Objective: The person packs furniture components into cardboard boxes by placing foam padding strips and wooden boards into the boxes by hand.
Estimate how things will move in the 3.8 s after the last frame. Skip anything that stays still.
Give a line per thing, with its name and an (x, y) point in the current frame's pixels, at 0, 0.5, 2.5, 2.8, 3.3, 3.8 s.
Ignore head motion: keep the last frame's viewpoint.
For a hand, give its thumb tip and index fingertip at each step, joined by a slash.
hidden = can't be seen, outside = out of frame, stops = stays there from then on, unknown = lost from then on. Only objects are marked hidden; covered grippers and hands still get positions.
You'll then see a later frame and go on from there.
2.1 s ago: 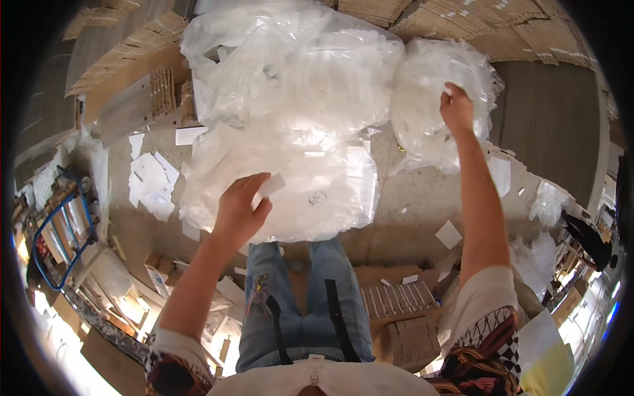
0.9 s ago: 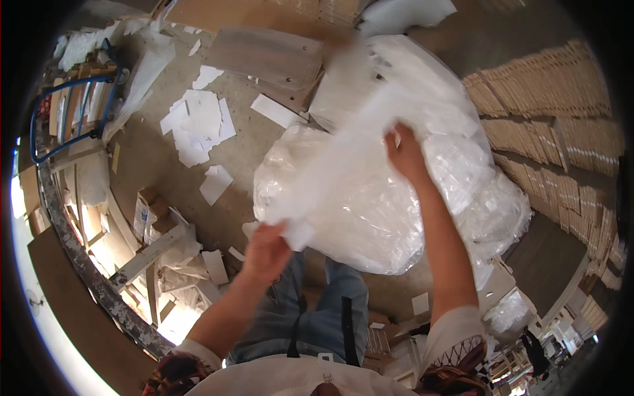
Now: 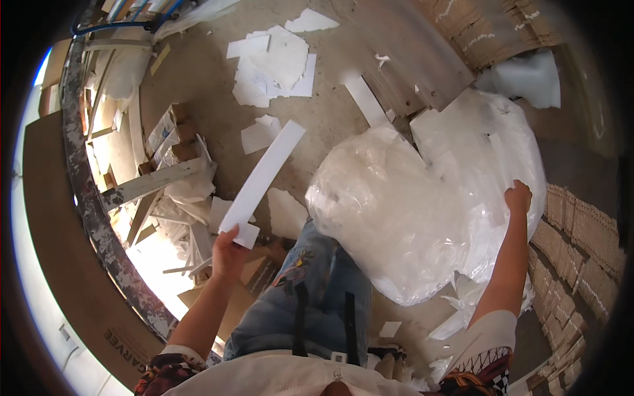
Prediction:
short white foam piece: (247, 236) (205, 277) (53, 290) (50, 284) (51, 283) (44, 271)
long white foam strip: (263, 176) (172, 182) (56, 282) (51, 277) (51, 278) (47, 270)
long white foam strip: hidden (417, 228) (51, 205) (52, 205) (50, 212) (44, 217)
left hand: (236, 227)/(240, 217) (176, 273)/(191, 256) (51, 293)/(56, 295) (47, 286)/(52, 288) (48, 287)/(53, 290) (42, 269)/(47, 271)
right hand: (513, 190)/(516, 181) (419, 255)/(430, 235) (41, 188)/(44, 195) (46, 187)/(46, 198) (49, 198)/(50, 216) (40, 219)/(40, 229)

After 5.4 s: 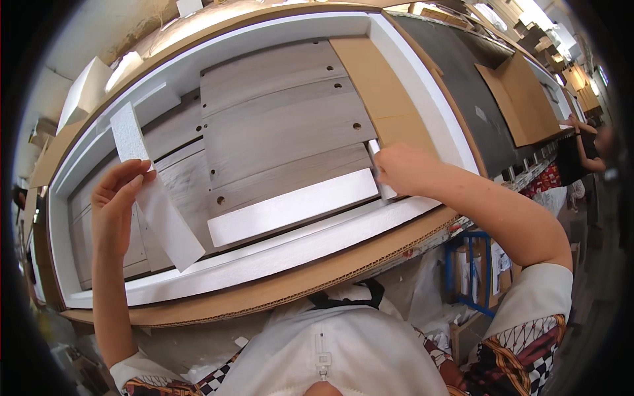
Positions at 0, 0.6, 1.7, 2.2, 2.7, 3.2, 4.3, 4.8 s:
short white foam piece: (380, 170) (354, 156) (354, 156) (354, 156) (354, 156) (354, 156) hidden hidden
long white foam strip: (154, 190) (218, 162) (298, 173) (254, 243) (259, 241) hidden hidden hidden
long white foam strip: (294, 207) (294, 207) (289, 210) (258, 217) (250, 220) (250, 220) hidden hidden
left hand: (137, 181)/(140, 162) (198, 157)/(203, 109) (222, 244)/(213, 233) (199, 250)/(212, 237) (211, 255)/(211, 233) (165, 242)/(156, 215) outside outside
right hand: (388, 175)/(393, 172) (285, 137)/(285, 117) (378, 165)/(364, 144) (314, 228)/(301, 218) (314, 221)/(314, 213) (360, 213)/(358, 210) (188, 361)/(184, 358) (138, 355)/(138, 354)

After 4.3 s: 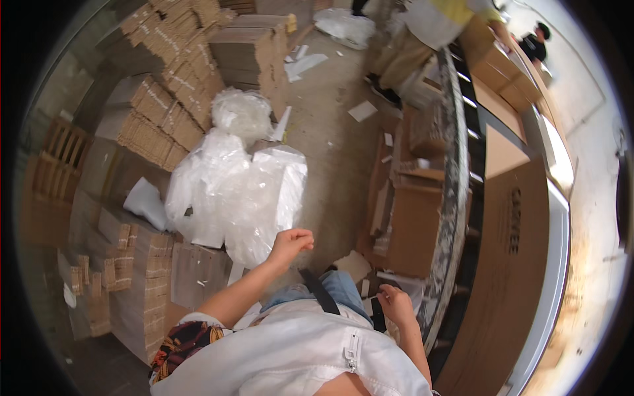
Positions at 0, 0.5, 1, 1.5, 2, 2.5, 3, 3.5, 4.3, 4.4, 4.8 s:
left hand: (312, 239)/(314, 237) (260, 192)/(260, 195) (281, 132)/(283, 140) outside outside outside outside outside outside outside outside
right hand: (382, 296)/(384, 288) (399, 165)/(397, 161) (361, 93)/(361, 93) (394, 80)/(397, 85) (363, 36)/(364, 39) (323, 8)/(323, 9) outside outside outside outside (422, 7)/(418, 15)

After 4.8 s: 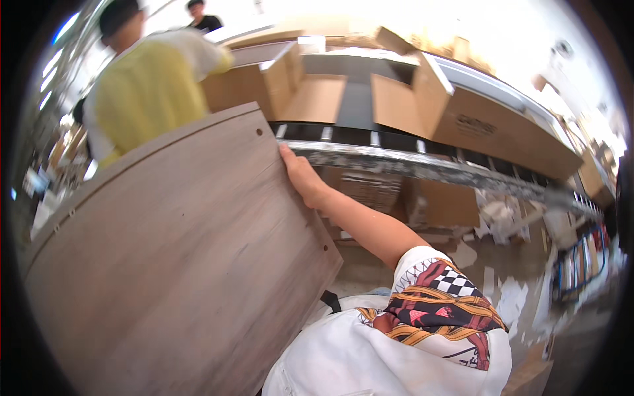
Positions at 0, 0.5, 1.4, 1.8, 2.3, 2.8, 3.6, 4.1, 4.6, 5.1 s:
large grey wooden board: (173, 262) (337, 155) (472, 84) (471, 81) (463, 86) (451, 100) (469, 75) hidden hidden hidden
left hand: outside (100, 252)/(104, 233) (352, 50)/(353, 53) (410, 51)/(406, 59) (406, 76)/(397, 82) (410, 50)/(406, 49) (448, 254)/(446, 253) (425, 247)/(419, 248) (396, 313)/(394, 310) (291, 363)/(291, 361)
right hand: (285, 144)/(273, 164) (476, 110)/(463, 119) (522, 75)/(518, 82) (521, 80)/(518, 86) (512, 83)/(510, 89) (503, 81)/(500, 89) (502, 118)/(496, 112) (501, 79)/(494, 82) (414, 205)/(408, 204) (270, 264)/(271, 261)

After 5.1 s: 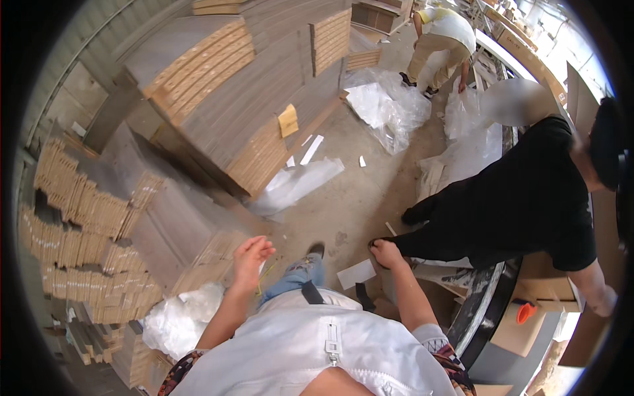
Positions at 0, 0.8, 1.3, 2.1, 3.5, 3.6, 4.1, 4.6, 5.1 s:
large grey wooden board: (363, 42) (363, 42) (363, 42) (360, 43) (393, 26) (400, 18) (437, 24) (470, 34) (515, 96)
left hand: (265, 240)/(268, 239) (364, 78)/(364, 81) (373, 63)/(372, 66) (342, 54)/(337, 61) (363, 43)/(370, 55) (364, 33)/(374, 43) (401, 29)/(412, 41) (450, 46)/(459, 63) (460, 68)/(474, 92)
right hand: (375, 250)/(378, 250) (423, 165)/(425, 173) (411, 91)/(413, 96) (378, 51)/(382, 53) (420, 34)/(424, 39) (417, 28)/(422, 35) (437, 39)/(448, 48) (429, 52)/(439, 62) (397, 128)/(402, 145)

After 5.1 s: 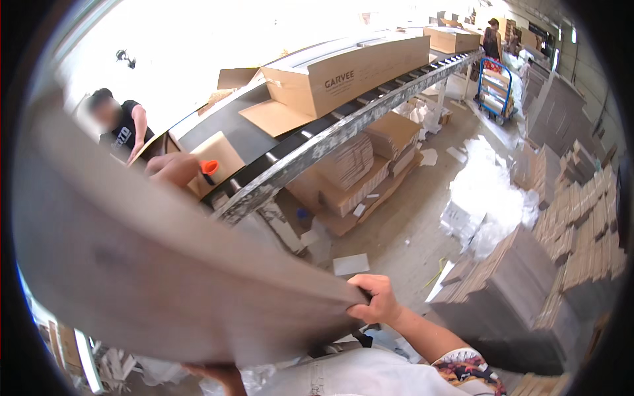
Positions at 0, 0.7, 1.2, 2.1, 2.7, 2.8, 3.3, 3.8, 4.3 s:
large grey wooden board: (163, 272) (379, 72) (378, 64) (362, 70) (336, 56) (334, 56) (330, 68) (340, 75) (332, 76)
left hand: (177, 364)/(180, 336) (323, 46)/(310, 64) (348, 38)/(330, 49) (340, 79)/(338, 88) (302, 56)/(304, 60) (298, 59)/(301, 62) (286, 74)/(285, 84) (284, 82)/(279, 84) (287, 84)/(276, 86)
right hand: (337, 313)/(341, 293) (427, 98)/(419, 99) (426, 62)/(417, 65) (428, 50)/(425, 54) (395, 32)/(394, 35) (388, 34)/(387, 36) (378, 45)/(379, 55) (376, 48)/(381, 53) (372, 52)/(375, 57)

